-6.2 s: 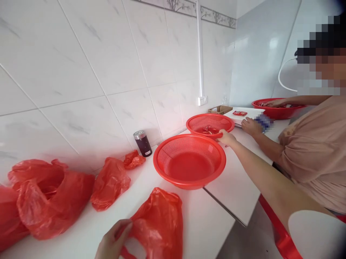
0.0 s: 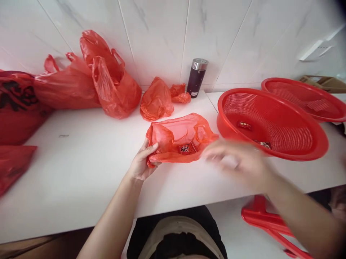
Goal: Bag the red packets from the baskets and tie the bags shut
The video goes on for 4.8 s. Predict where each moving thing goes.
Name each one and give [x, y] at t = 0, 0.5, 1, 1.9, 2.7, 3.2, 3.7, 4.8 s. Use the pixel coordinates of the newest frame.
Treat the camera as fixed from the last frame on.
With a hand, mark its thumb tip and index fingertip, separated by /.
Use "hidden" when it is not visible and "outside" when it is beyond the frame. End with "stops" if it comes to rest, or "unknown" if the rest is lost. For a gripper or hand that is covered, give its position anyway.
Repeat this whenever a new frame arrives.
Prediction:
red plastic bag: [181, 140] [182, 144] [181, 140] [171, 146] [174, 147] [173, 146] [172, 144] [170, 141]
red snack packets: [187, 149] [185, 147] [183, 148] hidden [176, 154] [178, 153] [179, 152] hidden
red snack packet: [244, 125] [250, 130] [246, 124] hidden hidden hidden hidden hidden
red snack packet: [265, 145] hidden hidden hidden hidden hidden [162, 140] hidden
left hand: [160, 145]/[157, 128] [162, 148]/[159, 131] [157, 143]/[153, 127] [138, 142]/[137, 133] [155, 126]/[162, 126] unknown
right hand: [209, 164]/[202, 162] [256, 140]/[256, 137] [245, 126]/[243, 122] [195, 140]/[184, 126] unknown

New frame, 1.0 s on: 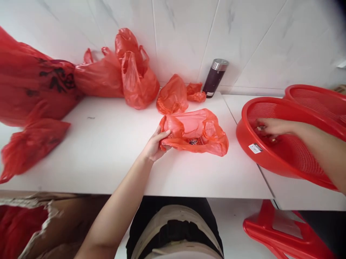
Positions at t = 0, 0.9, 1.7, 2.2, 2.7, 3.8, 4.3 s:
red plastic bag: [194, 133] [184, 137] [187, 137] [186, 135] [185, 133] [184, 130] [197, 113]
left hand: [171, 131]/[169, 118] [155, 127]/[156, 119] [173, 115]/[178, 117] unknown
right hand: [260, 130]/[257, 126] [206, 134]/[198, 121] unknown

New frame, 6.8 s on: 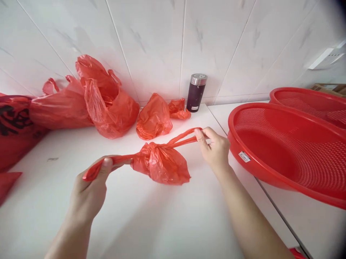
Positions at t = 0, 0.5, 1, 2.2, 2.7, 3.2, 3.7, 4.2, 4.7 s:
red plastic bag: [162, 163] [153, 158] [158, 158] [147, 162] [140, 160] [155, 163] [16, 210] outside outside
right hand: [196, 133]/[198, 141] [160, 159]/[171, 150] [170, 153]/[175, 151] [160, 162]/[173, 172] [174, 148]/[186, 157] [184, 141]/[188, 141] [183, 143]/[188, 141] [181, 145]/[186, 142] [180, 146]/[184, 143]

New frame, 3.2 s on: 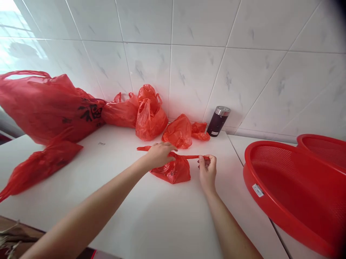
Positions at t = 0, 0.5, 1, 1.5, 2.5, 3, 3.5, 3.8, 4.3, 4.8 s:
red plastic bag: [172, 168] [88, 165] [31, 171] [26, 170] hidden hidden hidden hidden hidden hidden
red plastic bag: [178, 132] [178, 132] [178, 132] [178, 132] [187, 137] [184, 132] [182, 123] stops
red plastic bag: [200, 131] [200, 131] [200, 131] [200, 131] [200, 131] [200, 131] [203, 148] [199, 150] [174, 144] [190, 169]
left hand: [171, 155]/[173, 150] [92, 154]/[91, 150] [49, 157]/[42, 152] [8, 141]/[12, 148] [183, 161]/[184, 156] [171, 149]/[172, 149] [181, 158]/[182, 144] [188, 164]/[186, 146] [159, 139]/[161, 138] [183, 162]/[187, 156]
right hand: [201, 157]/[204, 158] [200, 158]/[204, 158] [198, 160]/[202, 159] [196, 160]/[200, 159] [197, 160]/[196, 160] [201, 150]/[199, 147] [202, 158]/[201, 154] [212, 154]/[204, 150] [231, 156]/[232, 159] [191, 176]/[189, 169]

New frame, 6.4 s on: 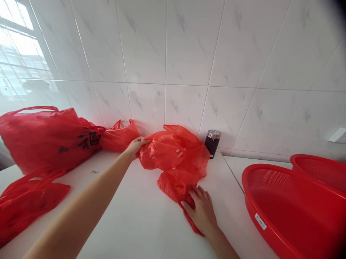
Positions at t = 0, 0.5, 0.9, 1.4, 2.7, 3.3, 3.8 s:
red plastic bag: [177, 188] [177, 189] [178, 188] [184, 192] [189, 207] [177, 201] [186, 207]
large red plastic bag: [169, 147] [158, 143] [150, 151] [151, 147] stops
left hand: [152, 140]/[147, 143] [150, 135]/[146, 133] [152, 150]/[151, 148] [174, 170]/[177, 165] [158, 186]/[161, 180] [142, 198]/[150, 196] [162, 207]/[169, 193]
right hand: [185, 201]/[187, 192] [185, 200]/[187, 192] [185, 200]/[187, 192] [190, 193]/[186, 196] [188, 224]/[186, 196] [189, 210]/[186, 197] [187, 214]/[185, 204]

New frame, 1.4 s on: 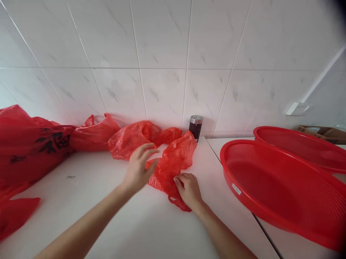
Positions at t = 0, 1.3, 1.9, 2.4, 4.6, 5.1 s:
red plastic basket: [303, 147] [303, 147] [303, 147] [303, 147] [323, 129] [249, 144]
red plastic bag: [167, 180] [167, 193] [161, 191] [174, 197] hidden hidden
left hand: [157, 161]/[160, 155] [143, 179]/[146, 172] [129, 194]/[138, 190] [150, 197]/[156, 183] unknown
right hand: [177, 179]/[173, 182] [176, 206]/[173, 182] [177, 194]/[173, 183] [174, 198]/[172, 190] [332, 145]/[336, 146] [334, 189]/[317, 175]

